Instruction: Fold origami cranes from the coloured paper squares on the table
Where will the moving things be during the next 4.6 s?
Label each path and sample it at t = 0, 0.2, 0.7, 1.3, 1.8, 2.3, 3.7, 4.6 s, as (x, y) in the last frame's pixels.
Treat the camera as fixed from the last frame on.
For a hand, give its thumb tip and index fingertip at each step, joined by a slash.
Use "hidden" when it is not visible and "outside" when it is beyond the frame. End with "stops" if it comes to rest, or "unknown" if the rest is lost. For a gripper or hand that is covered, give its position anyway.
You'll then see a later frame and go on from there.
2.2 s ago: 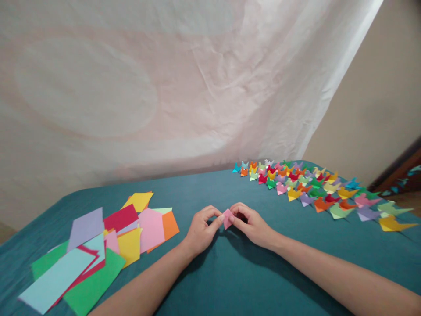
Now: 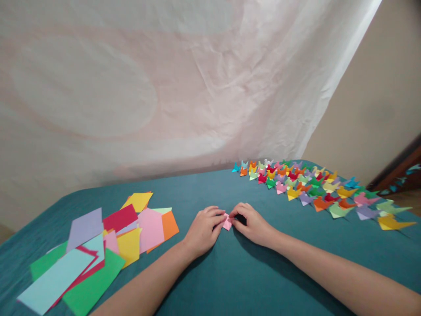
right hand: (234, 220)/(230, 221) (239, 220)/(232, 222) (240, 232)/(233, 229) (241, 226)/(233, 227) (240, 227)/(231, 226) (238, 225)/(227, 220) (229, 216)/(226, 216) (228, 216)/(227, 215)

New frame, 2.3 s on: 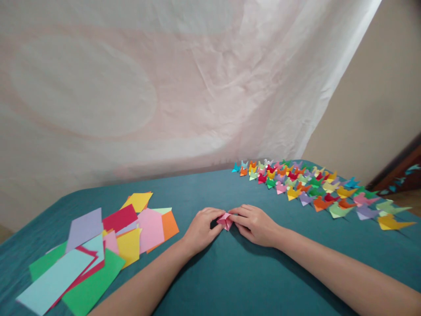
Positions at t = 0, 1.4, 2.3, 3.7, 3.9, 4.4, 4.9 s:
left hand: (224, 224)/(230, 216) (225, 218)/(228, 213) (226, 216)/(227, 211) stops
right hand: (238, 225)/(228, 220) (229, 216)/(227, 216) stops

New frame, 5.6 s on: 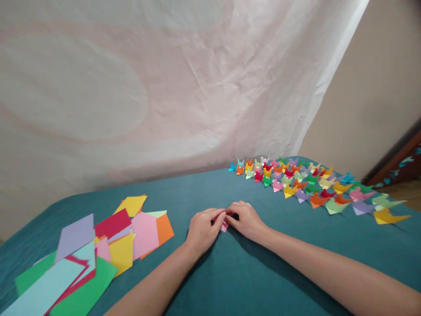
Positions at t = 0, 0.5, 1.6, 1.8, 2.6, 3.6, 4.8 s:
left hand: (224, 215)/(230, 213) (223, 215)/(230, 213) (222, 217)/(228, 215) (221, 218)/(228, 215) (223, 219)/(229, 217) (221, 223)/(229, 217) (217, 230)/(228, 220)
right hand: (225, 217)/(226, 219) (225, 216)/(225, 218) (229, 218)/(226, 218) (232, 223)/(227, 227) (231, 229)/(225, 230) (232, 235)/(225, 229) (232, 227)/(229, 222)

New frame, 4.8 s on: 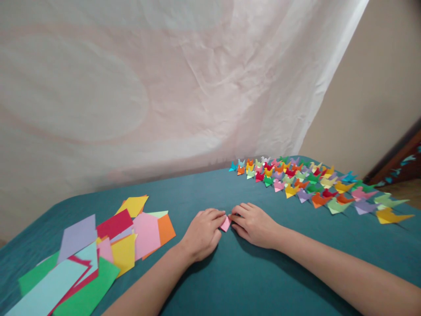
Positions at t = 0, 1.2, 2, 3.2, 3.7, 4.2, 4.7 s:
left hand: (219, 230)/(229, 220) (216, 228)/(230, 223) (216, 229)/(230, 223) (214, 229)/(229, 222) (216, 229)/(229, 217) (217, 229)/(226, 211) (218, 224)/(224, 211)
right hand: (234, 226)/(231, 222) (234, 226)/(228, 226) (234, 225)/(224, 228) (231, 235)/(226, 239) (234, 224)/(225, 224) (229, 222)/(223, 224) (224, 219)/(222, 219)

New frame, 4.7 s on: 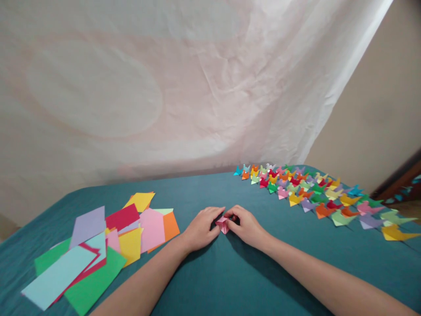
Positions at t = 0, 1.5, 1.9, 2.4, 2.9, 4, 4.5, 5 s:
left hand: (221, 225)/(228, 213) (223, 220)/(222, 226) (224, 218)/(222, 224) (226, 220)/(223, 224) (228, 221)/(222, 222) (226, 221)/(228, 217) stops

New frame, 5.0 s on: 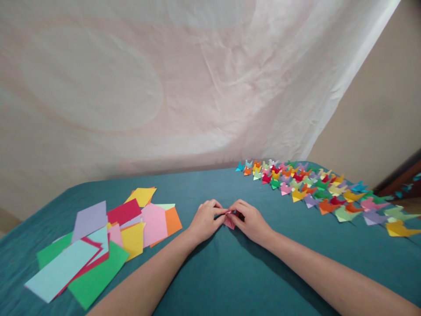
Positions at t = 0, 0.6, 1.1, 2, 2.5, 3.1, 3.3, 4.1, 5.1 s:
left hand: (227, 215)/(232, 215) (223, 219)/(230, 216) (224, 216)/(228, 217) (225, 215)/(221, 219) (225, 215)/(222, 218) (221, 219)/(225, 218) stops
right hand: (231, 215)/(228, 216) (232, 215)/(228, 216) (232, 215)/(228, 216) (229, 221)/(230, 220) (229, 221)/(229, 220) (231, 226)/(226, 222) (232, 224)/(227, 221) (237, 221)/(227, 222) (245, 228)/(229, 230)

